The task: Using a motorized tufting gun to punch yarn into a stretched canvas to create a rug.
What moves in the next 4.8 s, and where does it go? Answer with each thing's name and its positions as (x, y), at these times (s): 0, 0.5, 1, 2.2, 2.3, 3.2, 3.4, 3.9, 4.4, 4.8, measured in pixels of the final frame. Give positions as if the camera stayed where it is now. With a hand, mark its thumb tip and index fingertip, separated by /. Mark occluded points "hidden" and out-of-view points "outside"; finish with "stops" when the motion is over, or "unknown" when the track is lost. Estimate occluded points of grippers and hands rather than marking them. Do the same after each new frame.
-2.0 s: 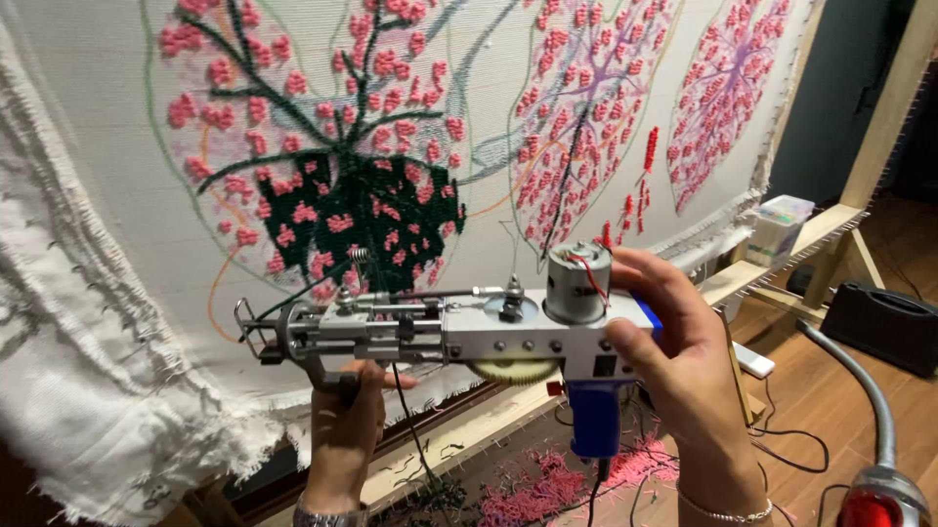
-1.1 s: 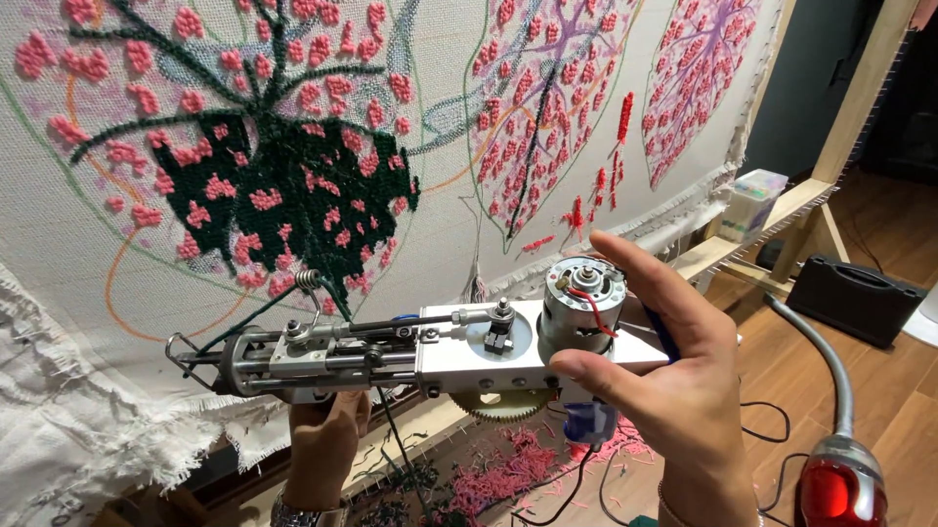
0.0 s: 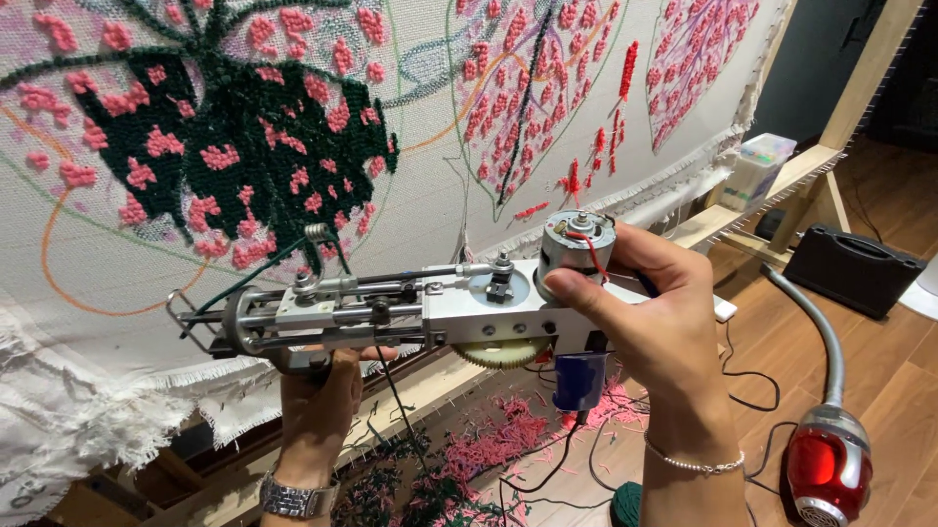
silver and blue tufting gun: (472, 313) (492, 309) (471, 299) (484, 283) (484, 280) (533, 273) (539, 270) (544, 233) (546, 153) (543, 150)
left hand: (352, 347)/(363, 373) (357, 354)/(376, 372) (351, 346)/(366, 353) (361, 346)/(381, 338) (364, 347)/(382, 337) (379, 363)/(389, 354) (377, 374)/(382, 364) (314, 337)/(322, 304) (341, 327)/(305, 264) (353, 321)/(320, 263)
right hand: (555, 286)/(565, 246) (572, 279)/(580, 237) (717, 266)/(647, 170) (629, 244)/(594, 254) (643, 240)/(595, 240) (656, 335)/(600, 353) (642, 340)/(605, 351) (635, 322)/(607, 330) (606, 267)/(607, 302) (600, 264)/(598, 290)

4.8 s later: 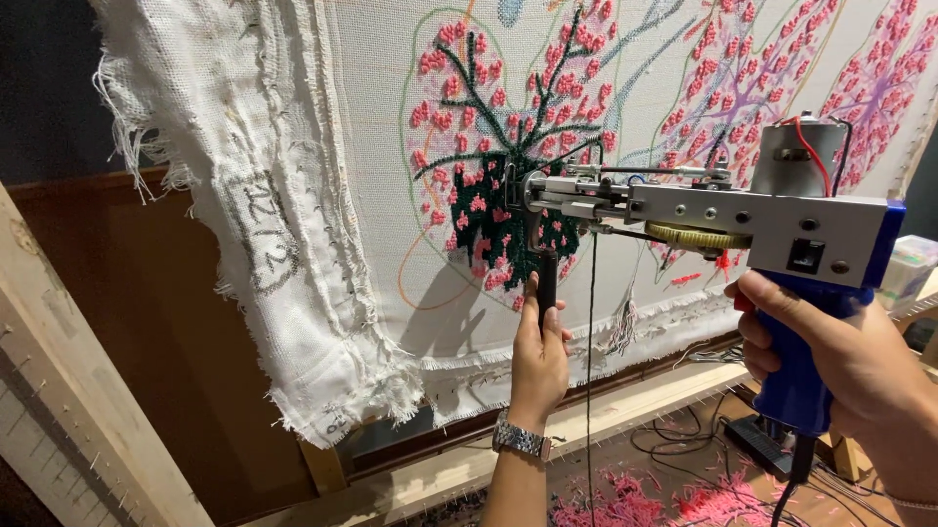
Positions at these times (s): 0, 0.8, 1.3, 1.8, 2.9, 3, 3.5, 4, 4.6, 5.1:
silver and blue tufting gun: (714, 215) (634, 225) (653, 215) (645, 222) (652, 208) (655, 207) (657, 195) (726, 199) (713, 211) (688, 208)
left hand: (554, 311)/(532, 272) (523, 286)/(517, 266) (522, 251)/(512, 293) (517, 253)/(505, 298) (520, 237)/(508, 274) (520, 235)/(506, 275) (518, 229)/(504, 267) (597, 230)/(607, 221) (601, 274)/(604, 284) (585, 269)/(589, 279)
right hand: (752, 281)/(745, 301) (647, 292)/(667, 261) (665, 278)/(659, 282) (652, 292)/(651, 297) (659, 273)/(656, 265) (659, 271)/(657, 272) (660, 264)/(655, 273) (753, 272)/(727, 278) (748, 280)/(721, 285) (716, 270)/(706, 271)

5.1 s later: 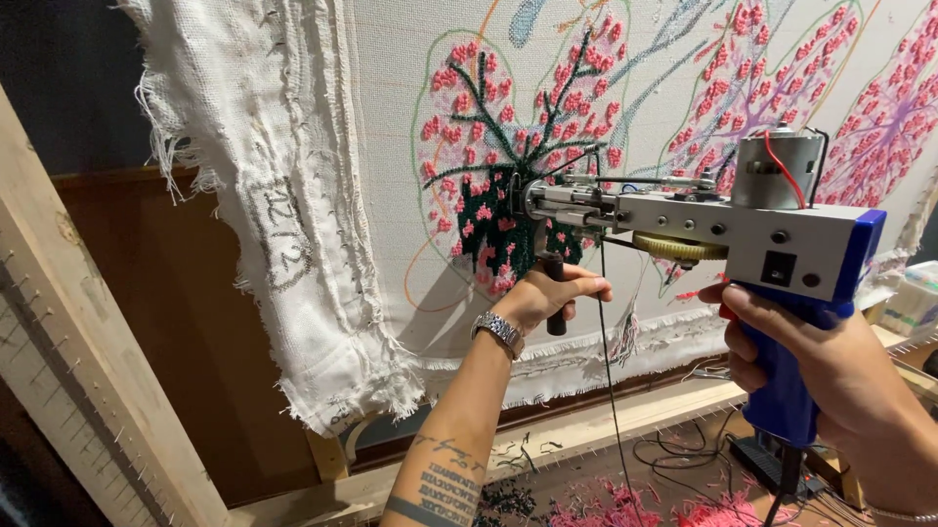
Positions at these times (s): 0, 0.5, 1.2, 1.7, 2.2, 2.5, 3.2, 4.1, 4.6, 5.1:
silver and blue tufting gun: (709, 228) (630, 234) (646, 242) (652, 234) (656, 225) (659, 222) (665, 224) (793, 244) (830, 252) (802, 246)
left hand: (601, 284)/(605, 293) (573, 250)/(572, 254) (556, 245)/(548, 259) (559, 236)/(555, 245) (559, 229)/(556, 238) (560, 228)/(559, 233) (564, 224)/(566, 228) (652, 282)/(667, 261) (682, 274)/(679, 257) (655, 299)/(643, 311)
right hand: (736, 294)/(725, 294) (635, 303)/(651, 315) (639, 297)/(630, 317) (645, 292)/(635, 311) (648, 281)/(638, 302) (653, 281)/(640, 300) (663, 285)/(646, 301) (836, 327)/(785, 323) unknown

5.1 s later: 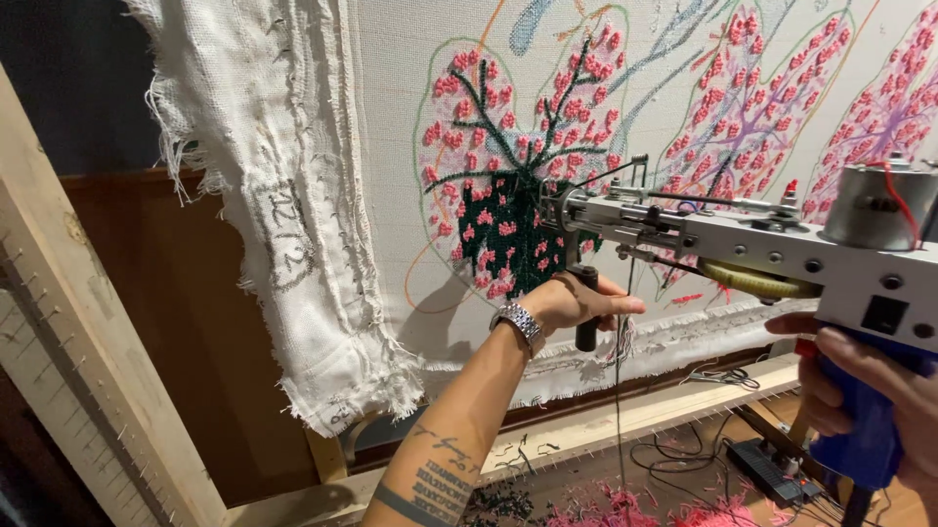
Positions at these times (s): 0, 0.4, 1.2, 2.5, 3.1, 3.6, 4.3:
silver and blue tufting gun: (783, 256) (728, 242) (636, 235) (648, 252) (653, 241) (656, 231) (728, 239)
left hand: (641, 307)/(629, 318) (605, 302)/(594, 308) (573, 258)/(573, 263) (555, 247)/(548, 257) (557, 239)/(553, 251) (559, 229)/(553, 238) (608, 249)/(618, 245)

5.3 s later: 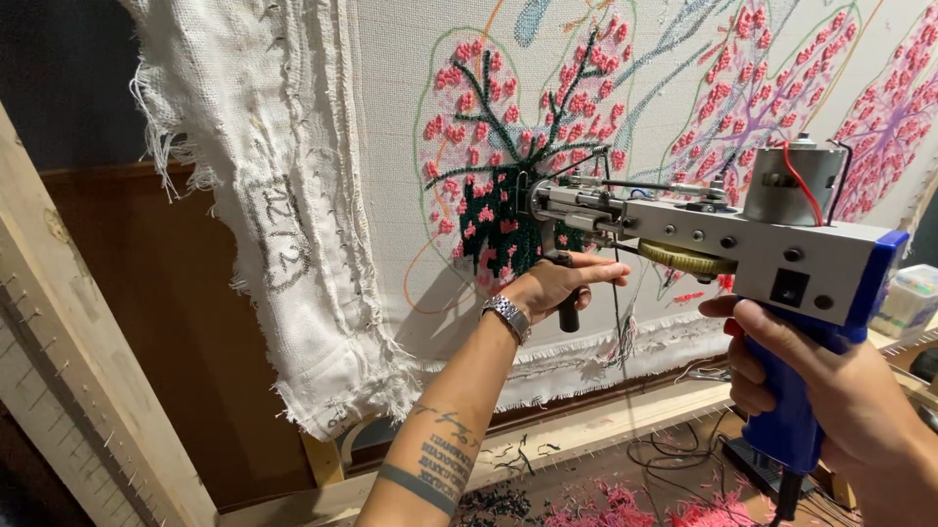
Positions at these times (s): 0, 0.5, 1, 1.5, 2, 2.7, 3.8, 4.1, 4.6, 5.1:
silver and blue tufting gun: (718, 239) (665, 226) (646, 238) (647, 243) (654, 241) (651, 230) (753, 260) (759, 267) (770, 269) (786, 244)
left hand: (619, 268)/(626, 275) (590, 253)/(596, 259) (556, 239)/(546, 251) (549, 243)/(540, 244) (553, 243)/(546, 247) (552, 227)/(546, 237) (624, 271)/(644, 270) (634, 275)/(644, 278) (564, 208)/(534, 169) (526, 177)/(522, 152)
right hand: (747, 309)/(711, 318) (673, 298)/(673, 302) (635, 304)/(626, 315) (631, 300)/(622, 316) (639, 301)/(633, 319) (639, 292)/(630, 313) (787, 336)/(750, 329) (805, 343)/(762, 324) (819, 343)/(754, 324) (857, 332)/(781, 321)

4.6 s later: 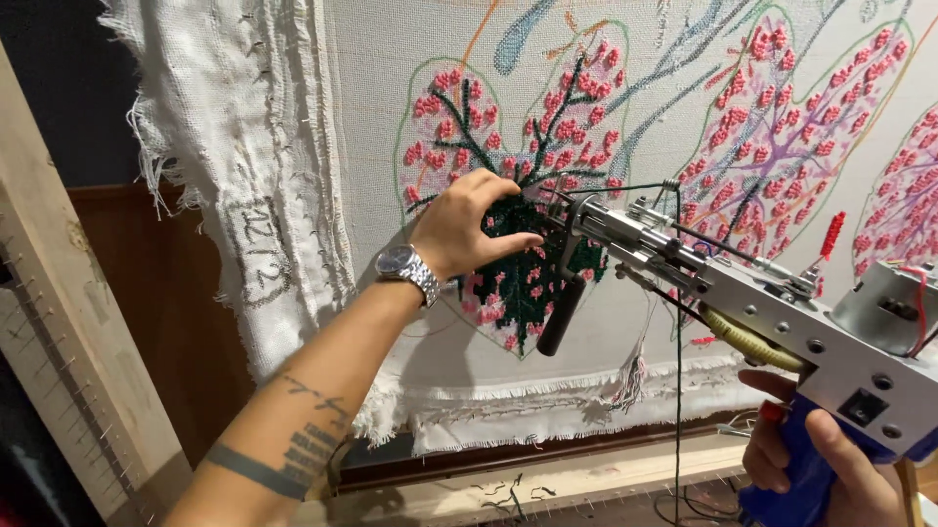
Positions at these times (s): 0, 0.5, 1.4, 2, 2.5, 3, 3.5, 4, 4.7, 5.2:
silver and blue tufting gun: (774, 319) (801, 292) (820, 289) (810, 287) (804, 288) (829, 289) (829, 290) (838, 290) (834, 291) (817, 291)
left hand: (536, 237)/(512, 196) (505, 203)/(502, 178) (512, 210)/(504, 197) (500, 185)/(496, 182) (518, 210)/(506, 193) (495, 177)/(494, 181) (512, 207)/(500, 202) (533, 224)/(520, 200) (519, 218)/(503, 206) (502, 221)/(495, 222)
right hand: (816, 412)/(755, 379) (873, 405)/(793, 379) (889, 404)/(809, 377) (882, 404)/(799, 378) (877, 409)/(801, 386) (904, 411)/(814, 380) (903, 410)/(816, 381) (916, 412)/(825, 380) (913, 409)/(823, 381) (902, 413)/(815, 381)

